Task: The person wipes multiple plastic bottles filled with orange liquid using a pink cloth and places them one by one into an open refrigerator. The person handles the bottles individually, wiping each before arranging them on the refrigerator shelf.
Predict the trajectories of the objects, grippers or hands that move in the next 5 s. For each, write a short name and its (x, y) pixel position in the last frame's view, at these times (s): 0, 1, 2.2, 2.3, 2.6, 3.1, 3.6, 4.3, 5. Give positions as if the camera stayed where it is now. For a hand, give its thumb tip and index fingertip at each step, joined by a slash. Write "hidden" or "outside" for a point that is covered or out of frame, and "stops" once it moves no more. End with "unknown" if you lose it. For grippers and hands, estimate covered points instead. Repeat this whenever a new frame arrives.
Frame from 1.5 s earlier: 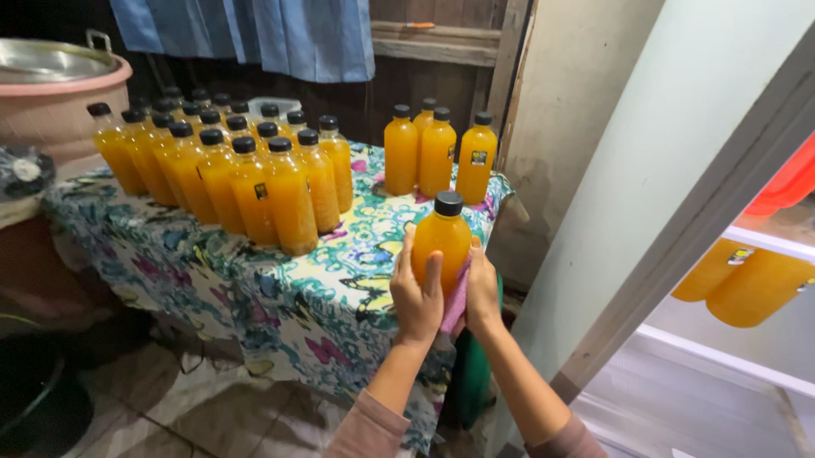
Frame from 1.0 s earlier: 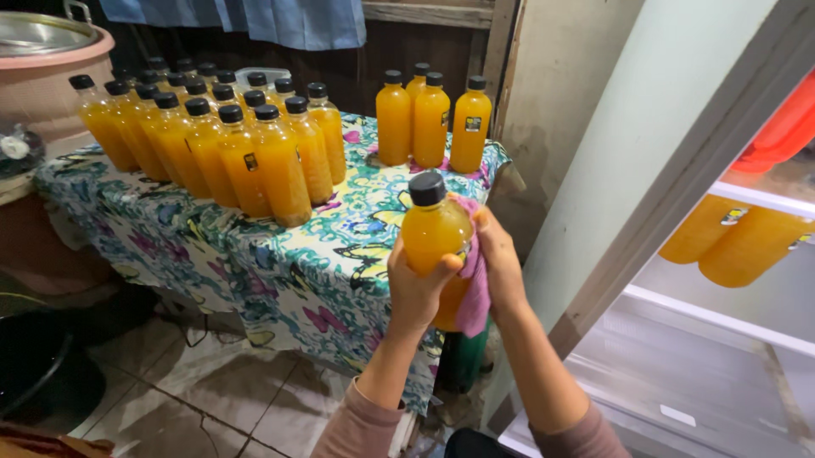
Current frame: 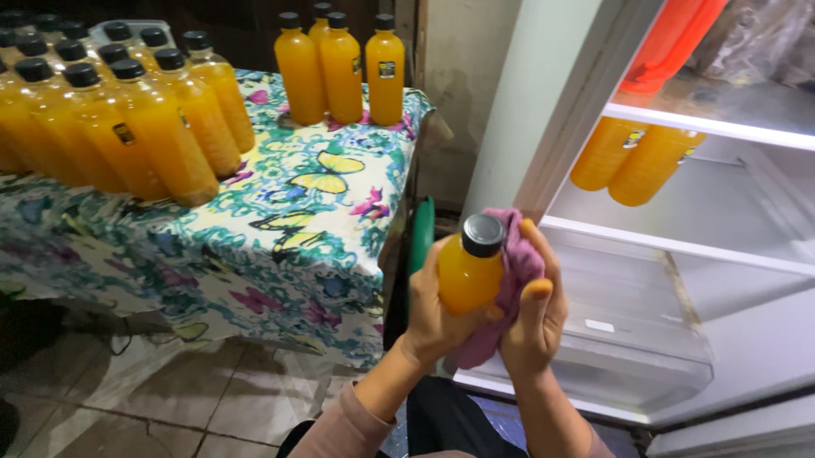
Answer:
pink cloth: (509, 280) (689, 283) (686, 196) (682, 195) (666, 196) (686, 201) (655, 261) (352, 158) (354, 148)
orange juice bottle with black cap: (469, 270) (795, 225) (715, 171) (711, 169) (687, 173) (687, 164) stops
left hand: (509, 301)/(470, 237) (661, 231)/(649, 208) (626, 260)/(615, 231) (626, 259)/(616, 230) (624, 259)/(616, 230) (621, 269)/(614, 230) (595, 305)/(607, 256) (325, 173)/(316, 147) (321, 92)/(285, 79)
right hand: (545, 292)/(529, 234) (683, 249)/(776, 232) (665, 189)/(732, 167) (664, 184)/(724, 163) (661, 170)/(707, 158) (700, 182)/(691, 190) (670, 257)/(650, 233) (365, 144)/(352, 141) (365, 127)/(361, 123)

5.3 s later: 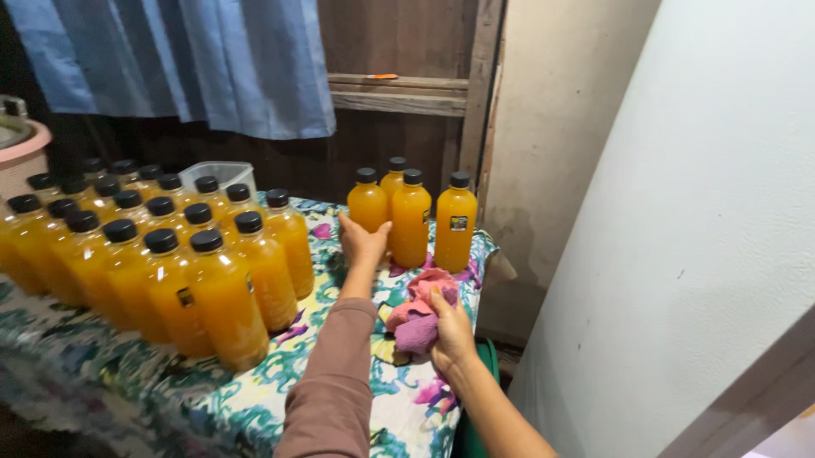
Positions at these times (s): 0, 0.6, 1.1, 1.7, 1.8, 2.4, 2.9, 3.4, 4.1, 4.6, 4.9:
pink cloth: (420, 312) (417, 311) (472, 328) (470, 370) (464, 430) (507, 410) outside outside outside outside outside
orange juice bottle with black cap: (367, 210) (352, 283) (407, 399) (437, 444) outside outside outside outside outside outside outside
left hand: (389, 224)/(339, 212) (375, 294)/(344, 270) (418, 414)/(378, 347) (433, 446)/(420, 375) outside/(453, 409) outside outside outside outside outside outside
right hand: (433, 290)/(430, 278) (430, 287)/(426, 278) (514, 329)/(477, 280) (466, 413)/(450, 342) outside/(436, 396) (546, 425)/(505, 388) outside/(559, 425) outside outside outside outside

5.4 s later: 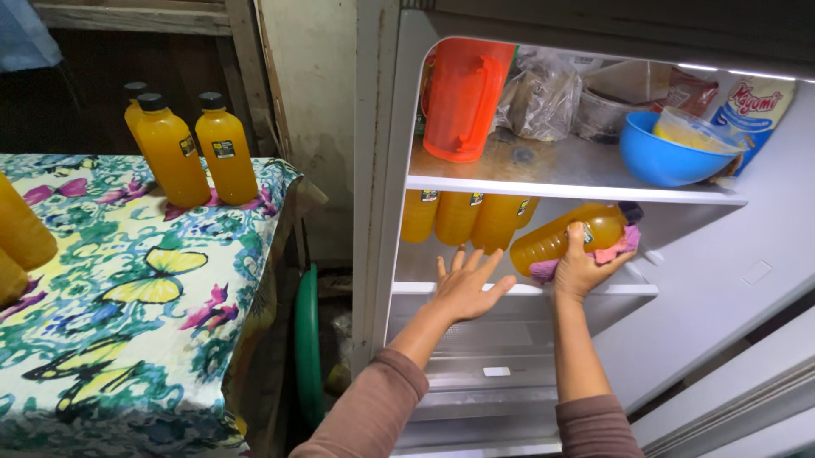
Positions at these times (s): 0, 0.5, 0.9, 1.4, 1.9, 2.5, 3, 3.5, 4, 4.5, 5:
pink cloth: (601, 252) (563, 226) (563, 233) (550, 226) (576, 250) (300, 313) (217, 225) (223, 232) (213, 231) (213, 238) (51, 273)
orange juice bottle with black cap: (570, 238) (541, 220) (537, 224) (532, 220) stops
orange juice bottle with black cap: (171, 154) (171, 154) (171, 154) (171, 154) (171, 154) (171, 154) (171, 154) (174, 134) (151, 159) (82, 291) (56, 328)
left hand: (511, 282)/(497, 251) (520, 293)/(500, 264) (520, 299)/(500, 268) (520, 304)/(499, 270) (501, 349)/(491, 300) (218, 327)/(220, 318) (147, 217)/(134, 213) (210, 160)/(150, 143) (183, 180)/(136, 161) (127, 314)/(78, 276) (67, 312)/(83, 287)
right hand: (576, 227)/(624, 228) (538, 207)/(572, 192) (544, 225)/(564, 210) (528, 227)/(554, 204) (596, 241)/(601, 236) (320, 301)/(315, 280) (229, 200)/(216, 206) (232, 204)/(220, 214) (228, 203)/(217, 212) (226, 199)/(200, 213) (61, 302)/(83, 251)

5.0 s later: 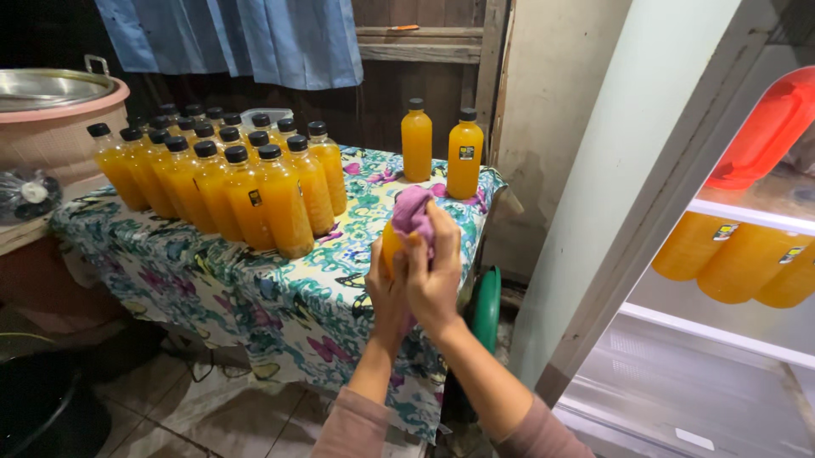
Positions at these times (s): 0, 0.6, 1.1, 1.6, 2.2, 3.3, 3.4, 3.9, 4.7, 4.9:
pink cloth: (414, 216) (440, 260) (443, 285) (475, 335) outside outside outside outside outside outside
orange juice bottle with black cap: (397, 254) (413, 263) (415, 252) (441, 293) (555, 381) (715, 414) (746, 417) outside outside outside
left hand: (401, 246)/(400, 234) (420, 265)/(413, 243) (420, 251)/(398, 230) (460, 287)/(435, 258) (581, 416)/(557, 342) (748, 447)/(759, 354) (767, 444)/(784, 355) (752, 353)/(735, 303) (739, 373)/(733, 324) (735, 375)/(730, 325)
right hand: (418, 236)/(429, 207) (434, 256)/(441, 226) (447, 268)/(447, 241) (485, 283)/(463, 269) (592, 370)/(557, 363) outside/(710, 404) (706, 456)/(752, 407) outside outside outside

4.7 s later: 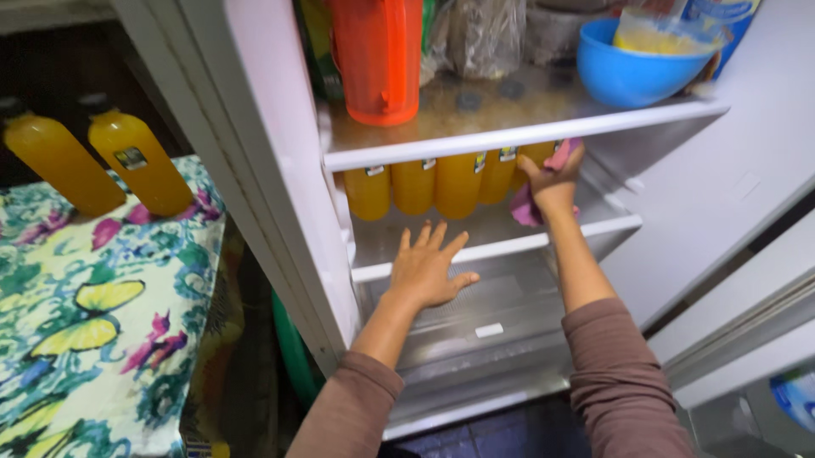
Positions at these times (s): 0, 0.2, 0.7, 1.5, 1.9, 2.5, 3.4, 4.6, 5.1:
pink cloth: (541, 184) (541, 187) (529, 177) (548, 191) (537, 182) (536, 186) (486, 177) (569, 173) (535, 181)
orange juice bottle with black cap: (497, 176) (497, 176) (497, 176) (497, 176) (497, 176) (518, 169) (523, 162) stops
orange juice bottle with black cap: (535, 165) (537, 163) (522, 157) hidden hidden hidden hidden (486, 166) (486, 166)
orange juice bottle with black cap: (458, 186) (458, 186) (458, 186) (458, 186) (458, 186) (458, 186) (458, 186) (557, 163) hidden
right hand: (519, 160)/(568, 134) (521, 175)/(560, 146) (516, 154)/(544, 135) (517, 137)/(516, 139) (531, 153)/(528, 153) (509, 168)/(536, 153) (470, 171)/(496, 149) (553, 162)/(592, 141) (546, 137)/(551, 139)

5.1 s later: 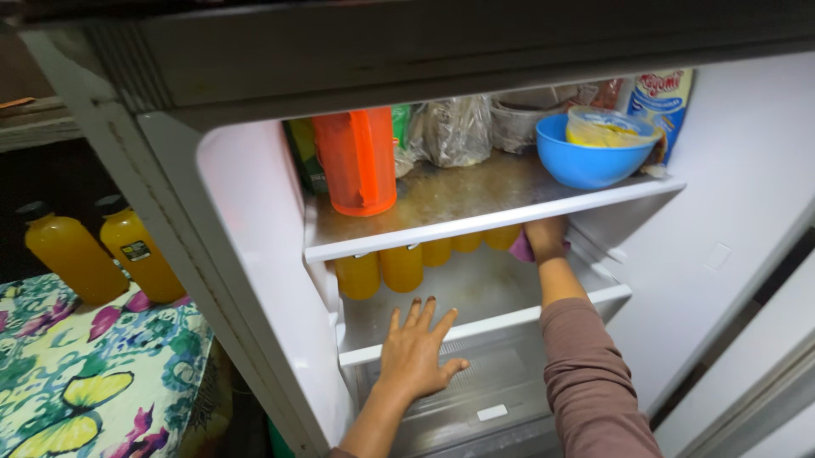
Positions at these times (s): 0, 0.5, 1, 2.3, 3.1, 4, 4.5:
pink cloth: (522, 247) (524, 241) (422, 265) (543, 243) (544, 240) (481, 291) (504, 287)
orange juice bottle with black cap: (401, 267) (401, 267) (401, 267) (536, 232) stops
orange juice bottle with black cap: (358, 276) (358, 276) (358, 276) (358, 276) (358, 276) (453, 259) (486, 265)
left hand: (466, 367)/(451, 308) (467, 366)/(451, 307) (460, 367)/(445, 319) (469, 370)/(450, 310) (449, 320)/(427, 281) (465, 275)/(423, 236) (425, 264)/(399, 241)
right hand: (527, 205)/(533, 206) (535, 203)/(537, 200) (420, 248)/(433, 231) (529, 228)/(578, 201) (546, 230)/(564, 207) (465, 270)/(486, 241) (479, 265)/(520, 237)

